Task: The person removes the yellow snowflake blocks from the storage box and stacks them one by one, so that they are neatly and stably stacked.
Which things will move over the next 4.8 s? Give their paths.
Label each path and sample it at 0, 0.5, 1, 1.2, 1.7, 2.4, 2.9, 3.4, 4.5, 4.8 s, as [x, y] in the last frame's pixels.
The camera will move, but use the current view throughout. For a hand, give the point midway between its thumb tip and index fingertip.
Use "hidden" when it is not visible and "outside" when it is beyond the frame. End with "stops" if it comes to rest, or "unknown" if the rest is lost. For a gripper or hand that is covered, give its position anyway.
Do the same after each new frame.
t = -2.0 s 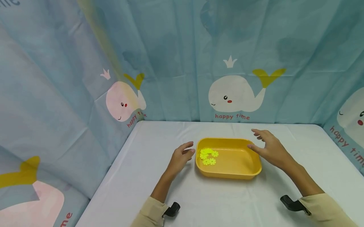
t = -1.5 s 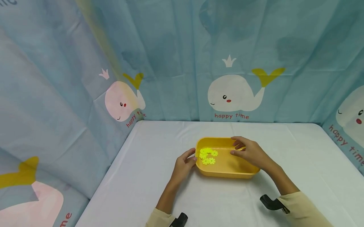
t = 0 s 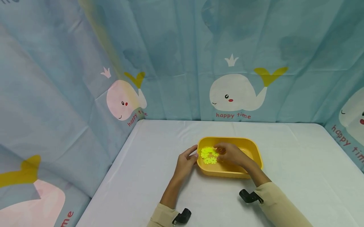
yellow snowflake block: [216, 154] [216, 155] [217, 156] [218, 155] [219, 156] [231, 150] [245, 147] [259, 149] [273, 157] [273, 158]
right hand: [212, 154] [212, 155] [214, 158] [214, 158] [217, 157] [230, 150] [245, 147] [260, 148] [276, 158] [276, 159]

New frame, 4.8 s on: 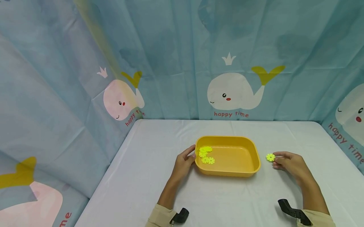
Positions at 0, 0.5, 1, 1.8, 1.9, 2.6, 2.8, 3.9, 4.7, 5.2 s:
right hand: [273, 157] [274, 157] [276, 157] [263, 144] [260, 143] [237, 146] [232, 147] [210, 157] [208, 163] [208, 164]

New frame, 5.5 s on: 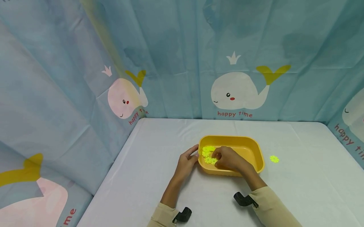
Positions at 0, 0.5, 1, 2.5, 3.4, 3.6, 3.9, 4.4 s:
yellow snowflake block: [214, 161] [215, 161] [222, 160] [262, 146] [274, 151] [275, 154] [275, 156] [276, 158]
right hand: [211, 163] [213, 164] [220, 160] [263, 144] [276, 151] [278, 153] [279, 155] [280, 157]

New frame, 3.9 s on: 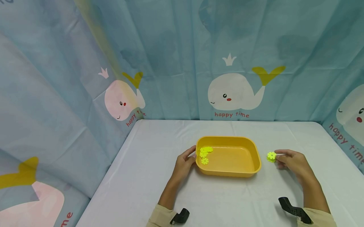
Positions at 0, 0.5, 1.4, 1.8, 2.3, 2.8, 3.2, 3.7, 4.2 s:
right hand: [276, 155] [276, 157] [277, 156] [272, 149] [258, 143] [239, 144] [226, 147] [217, 148] [210, 149]

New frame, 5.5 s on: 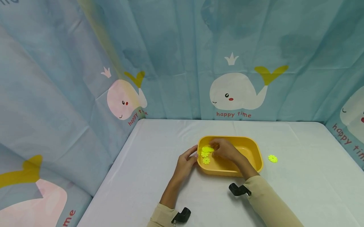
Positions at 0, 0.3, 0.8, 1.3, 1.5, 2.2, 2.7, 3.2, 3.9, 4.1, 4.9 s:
yellow snowflake block: [210, 149] [210, 150] [209, 150] [209, 150] [208, 150] [208, 150] [210, 150] [215, 147] [233, 144] [239, 144] [262, 146]
right hand: [208, 151] [207, 151] [205, 152] [205, 153] [206, 153] [206, 153] [208, 153] [213, 150] [229, 146] [236, 146] [259, 148]

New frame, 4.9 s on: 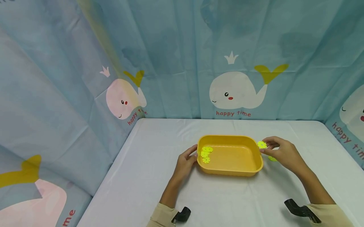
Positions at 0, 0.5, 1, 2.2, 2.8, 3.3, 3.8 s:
yellow snowflake block: [262, 145] [271, 149] [274, 155] stops
right hand: [259, 147] [269, 152] [273, 157] [272, 159] [272, 156] [266, 147] [259, 143]

